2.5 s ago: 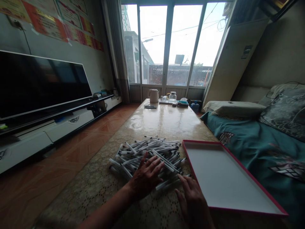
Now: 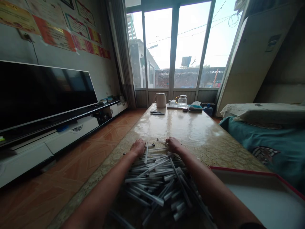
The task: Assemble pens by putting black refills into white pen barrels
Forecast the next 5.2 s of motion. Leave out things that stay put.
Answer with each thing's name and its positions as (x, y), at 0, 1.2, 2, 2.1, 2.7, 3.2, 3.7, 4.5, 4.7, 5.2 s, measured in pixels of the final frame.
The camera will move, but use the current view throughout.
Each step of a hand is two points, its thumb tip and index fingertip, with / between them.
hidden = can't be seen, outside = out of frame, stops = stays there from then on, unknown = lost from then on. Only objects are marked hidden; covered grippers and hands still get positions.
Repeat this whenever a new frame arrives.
pile of white pens: (155, 178) (156, 184) (154, 186) (157, 186) (156, 185) (149, 194) (149, 202) stops
white pen barrel: hidden (182, 150) (178, 147) (172, 151) (181, 153) (197, 186) outside outside outside outside
left hand: (147, 148)/(146, 144) (141, 185)/(136, 166) (146, 152)/(144, 145) (149, 150)/(148, 145) (135, 153)/(133, 148) (124, 160)/(123, 155) outside outside outside outside
right hand: (167, 145)/(167, 142) (166, 165)/(170, 161) (179, 150)/(181, 146) (174, 153)/(175, 150) (185, 156)/(186, 152) (199, 189)/(194, 186) outside outside outside outside

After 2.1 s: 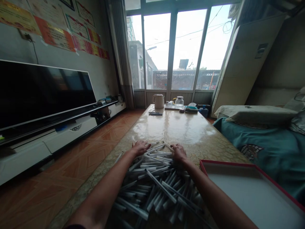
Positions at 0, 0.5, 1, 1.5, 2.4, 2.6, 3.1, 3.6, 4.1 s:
pile of white pens: (155, 179) (155, 178) (149, 182) (149, 187) stops
white pen barrel: (169, 148) (177, 149) (189, 173) outside outside outside outside outside outside
left hand: (148, 147)/(147, 143) (136, 150)/(134, 146) (126, 155)/(125, 151) outside outside outside outside outside outside
right hand: (171, 150)/(172, 147) (181, 152)/(181, 149) (191, 176)/(187, 175) outside outside outside outside outside outside

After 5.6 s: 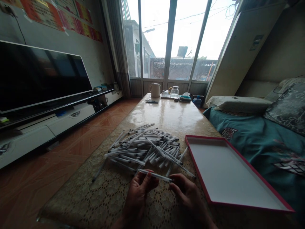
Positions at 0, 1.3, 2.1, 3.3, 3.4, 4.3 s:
right hand: (171, 183)/(170, 187) (174, 181)/(174, 193) (173, 181)/(172, 188) (173, 179)/(174, 177) (172, 181)/(173, 179) (206, 167)/(208, 170)

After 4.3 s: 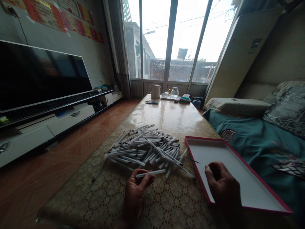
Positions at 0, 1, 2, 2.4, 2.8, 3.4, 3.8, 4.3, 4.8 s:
white pen barrel: (151, 174) (155, 178) (160, 170) stops
white pen barrel: (181, 168) (176, 164) (157, 181) (158, 180) (157, 178) (155, 177) (150, 172) (152, 165) (154, 168)
translucent pen cap: hidden hidden (164, 183) (164, 182) (163, 181) (162, 180) (171, 161) (160, 168) hidden
left hand: (151, 173)/(147, 173) (152, 180)/(157, 175) (160, 183)/(156, 187) (160, 180)/(155, 188) (160, 181)/(154, 188) (159, 178)/(153, 188) (156, 173)/(155, 176) (153, 171)/(157, 166) (152, 166)/(154, 166)
right hand: (206, 167)/(208, 171) (185, 171)/(181, 172) (166, 188)/(169, 191) (167, 184)/(170, 189) (166, 184)/(169, 189) (165, 182)/(168, 188) (178, 165)/(179, 169) (166, 174)/(165, 179) (164, 176)/(162, 180)

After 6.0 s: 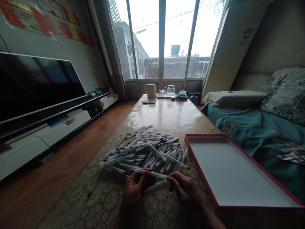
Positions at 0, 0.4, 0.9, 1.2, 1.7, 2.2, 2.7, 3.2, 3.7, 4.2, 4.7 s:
white pen barrel: (152, 173) (152, 174) (152, 174) (152, 175) (153, 174) (152, 174) (152, 174) (153, 174) (151, 172) (145, 170) (153, 186)
black pen refill: hidden hidden hidden hidden hidden hidden hidden hidden (169, 174) (169, 170) (199, 160)
left hand: (150, 172)/(150, 171) (151, 173)/(151, 172) (150, 172)/(151, 172) (151, 172)/(152, 172) (151, 172)/(151, 172) (151, 173)/(151, 171) (151, 172)/(150, 171) (151, 173)/(151, 172) (148, 171)/(148, 170) (144, 170)/(143, 168) (161, 187)/(160, 185)
right hand: (170, 179)/(170, 187) (170, 180)/(172, 190) (170, 182)/(170, 186) (170, 180)/(174, 191) (171, 178)/(173, 190) (169, 180)/(171, 185) (169, 179)/(169, 180) (172, 177)/(171, 190) (171, 175)/(170, 176) (179, 171)/(179, 175) (204, 166)/(208, 170)

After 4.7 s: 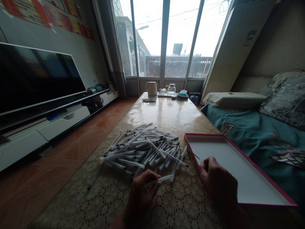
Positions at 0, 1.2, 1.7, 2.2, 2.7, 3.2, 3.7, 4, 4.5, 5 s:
white pen barrel: (173, 157) (164, 178) (156, 190) (139, 182) (146, 180) (155, 176) stops
translucent pen cap: hidden hidden (164, 192) (173, 183) (164, 174) hidden hidden hidden hidden hidden
black pen refill: (198, 158) (188, 153) stops
left hand: (160, 183)/(159, 181) (159, 183)/(162, 172) (160, 192)/(157, 199) (149, 180)/(145, 198) (156, 178)/(156, 172) (149, 173)/(149, 173) stops
right hand: (203, 164)/(206, 168) (175, 183)/(174, 187) (169, 196)/(175, 204) (178, 188)/(183, 194) (169, 180)/(171, 186) (172, 174)/(175, 190) (169, 180)/(173, 188) (172, 176)/(173, 189) (170, 178)/(171, 184) (170, 177)/(171, 184)

